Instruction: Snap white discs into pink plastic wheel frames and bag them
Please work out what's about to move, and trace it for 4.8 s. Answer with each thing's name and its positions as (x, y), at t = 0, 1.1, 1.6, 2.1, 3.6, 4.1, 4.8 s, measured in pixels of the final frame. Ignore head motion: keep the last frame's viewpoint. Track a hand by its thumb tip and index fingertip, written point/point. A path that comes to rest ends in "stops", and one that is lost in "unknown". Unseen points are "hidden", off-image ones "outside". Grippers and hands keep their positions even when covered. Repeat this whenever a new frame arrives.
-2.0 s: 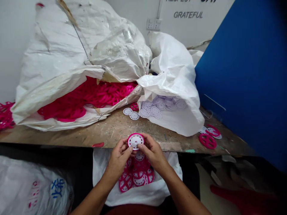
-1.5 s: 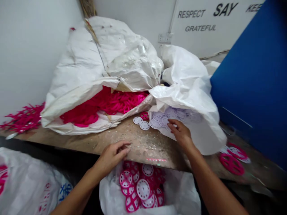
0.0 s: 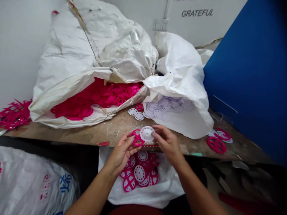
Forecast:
white perforated disc: (147, 134) (137, 159) hidden hidden hidden hidden hidden
pink wheel frame: (137, 138) (137, 158) hidden hidden hidden hidden hidden
white perforated disc: hidden hidden (165, 117) (152, 125) hidden hidden hidden
pink wheel frame: hidden hidden hidden (129, 124) (137, 163) hidden hidden
white perforated disc: hidden hidden hidden hidden hidden (163, 119) (148, 138)
left hand: (136, 138)/(135, 134) (131, 154)/(133, 142) (119, 106)/(122, 106) (123, 132)/(128, 130) (125, 144)/(127, 135) (102, 109)/(101, 107) (108, 109)/(105, 106)
right hand: (155, 133)/(153, 127) (159, 130)/(157, 127) (164, 119)/(165, 115) (156, 123)/(154, 128) (158, 121)/(157, 118) (162, 119)/(161, 118) (151, 137)/(149, 136)

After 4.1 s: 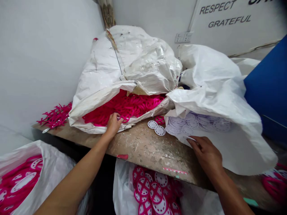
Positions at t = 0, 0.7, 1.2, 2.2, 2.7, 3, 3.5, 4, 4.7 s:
white perforated disc: (191, 139) (175, 162) (170, 158) (166, 175) hidden hidden hidden hidden hidden
pink wheel frame: (123, 119) (127, 121) (168, 172) (171, 178) hidden hidden hidden hidden hidden
white perforated disc: hidden hidden hidden hidden hidden (188, 130) (175, 145) (164, 171) (157, 167)
pink wheel frame: hidden hidden hidden hidden hidden (132, 113) (150, 146) (163, 162) (157, 165)
left hand: (123, 119)/(123, 116) (129, 119)/(127, 116) (162, 160)/(162, 157) (165, 178)/(163, 167) (129, 129)/(131, 125) (134, 114)/(132, 109) (146, 146)/(145, 142) (162, 163)/(164, 158) (156, 170)/(153, 159)
right hand: (190, 140)/(188, 138) (179, 163)/(176, 159) (176, 160)/(174, 151) (172, 180)/(168, 169) (187, 130)/(189, 125) (186, 131)/(189, 124) (182, 146)/(181, 139) (171, 165)/(164, 159) (162, 168)/(159, 158)

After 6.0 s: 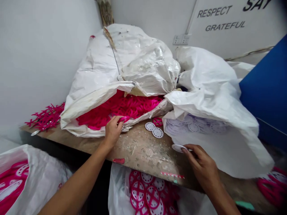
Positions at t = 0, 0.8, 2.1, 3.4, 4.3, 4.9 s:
white perforated disc: (179, 148) (166, 174) hidden hidden hidden hidden
pink wheel frame: (122, 119) (164, 165) hidden hidden hidden hidden
white perforated disc: hidden (180, 152) (173, 144) (166, 178) hidden hidden
pink wheel frame: hidden hidden (122, 116) (161, 166) hidden hidden
left hand: (123, 122)/(125, 118) (163, 170)/(164, 160) (123, 119)/(121, 113) (160, 168)/(162, 161) (137, 162)/(139, 154) (122, 118)/(123, 118)
right hand: (184, 149)/(183, 148) (174, 167)/(167, 161) (176, 148)/(173, 143) (170, 170)/(162, 162) (192, 132)/(190, 130) (193, 131)/(197, 127)

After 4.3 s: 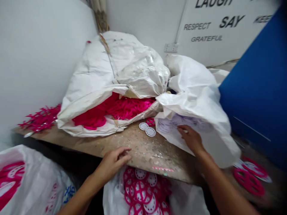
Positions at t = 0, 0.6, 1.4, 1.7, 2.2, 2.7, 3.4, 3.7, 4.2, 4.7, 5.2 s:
white perforated disc: hidden (182, 129) (160, 156) (151, 165) (152, 169) (145, 189) hidden hidden hidden hidden hidden
pink wheel frame: hidden (113, 116) (151, 160) (150, 159) (152, 168) (145, 188) hidden hidden hidden hidden hidden
white perforated disc: hidden hidden hidden hidden hidden hidden (179, 138) (169, 149) (160, 153) (158, 155) (150, 173)
pink wheel frame: hidden hidden hidden hidden hidden hidden (111, 117) (132, 137) (140, 159) (144, 162) (149, 164)
white perforated disc: hidden hidden hidden hidden hidden hidden (174, 140) (161, 142) stops
left hand: (129, 157)/(131, 150) (116, 119)/(117, 118) (152, 161)/(149, 152) (149, 162)/(149, 156) (154, 174)/(151, 164) (129, 152)/(131, 145) (117, 119)/(118, 118) (130, 138)/(129, 138) (135, 161)/(135, 159) (137, 164)/(137, 160) (148, 169)/(149, 161)
right hand: (178, 129)/(177, 128) (180, 128)/(183, 126) (161, 158)/(159, 150) (157, 162)/(151, 156) (157, 173)/(155, 162) (183, 129)/(184, 127) (177, 140)/(179, 135) (178, 145)/(177, 146) (165, 152)/(163, 145) (162, 154)/(163, 151) (156, 165)/(151, 164)

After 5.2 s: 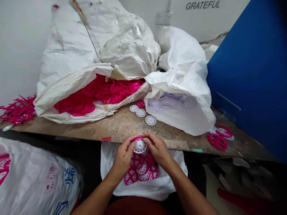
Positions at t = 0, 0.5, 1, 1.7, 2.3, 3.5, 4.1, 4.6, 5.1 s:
white perforated disc: (140, 146) (137, 149) (124, 136) hidden hidden hidden hidden hidden hidden
pink wheel frame: (139, 139) (136, 148) (125, 136) hidden hidden hidden hidden hidden hidden
white perforated disc: (151, 120) (151, 120) (151, 120) (149, 121) (153, 117) (144, 127) (143, 135) (140, 150) hidden
pink wheel frame: hidden hidden hidden hidden (113, 101) (135, 131) (143, 134) (140, 149) hidden
left hand: (137, 143)/(139, 137) (137, 153)/(138, 145) (125, 139)/(124, 134) (122, 143)/(126, 135) (116, 102)/(117, 99) (135, 130)/(135, 127) (143, 139)/(142, 129) (136, 150)/(138, 140) (110, 99)/(110, 94)
right hand: (145, 139)/(141, 139) (142, 149)/(140, 144) (135, 134)/(133, 126) (148, 124)/(147, 117) (156, 116)/(154, 116) (147, 129)/(146, 122) (149, 133)/(145, 128) (161, 117)/(158, 115) (167, 101)/(169, 100)

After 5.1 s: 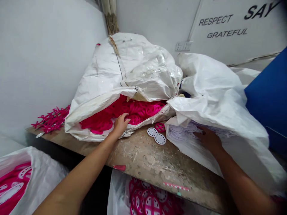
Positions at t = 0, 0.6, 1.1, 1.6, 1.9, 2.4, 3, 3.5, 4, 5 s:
white perforated disc: (199, 130) (178, 162) (165, 181) (164, 186) hidden hidden hidden hidden hidden hidden
pink wheel frame: hidden (146, 143) (164, 171) (165, 184) (160, 214) hidden hidden hidden hidden hidden
white perforated disc: hidden hidden hidden hidden hidden (193, 132) (171, 163) (167, 175) (164, 184) outside
pink wheel frame: hidden hidden hidden hidden hidden hidden (163, 166) (166, 171) (163, 182) outside
left hand: (129, 119)/(129, 114) (145, 143)/(144, 139) (162, 174)/(164, 167) (165, 192)/(161, 177) (142, 169)/(144, 159) (127, 123)/(124, 117) (166, 166)/(160, 161) (170, 179)/(167, 167) (163, 192)/(163, 178) (129, 131)/(128, 130)
right hand: (194, 129)/(196, 128) (183, 164)/(179, 150) (173, 176)/(165, 168) (171, 196)/(166, 177) (191, 141)/(189, 138) (193, 135)/(196, 129) (185, 171)/(182, 158) (181, 174)/(174, 170) (175, 171)/(171, 164) (196, 151)/(193, 146)

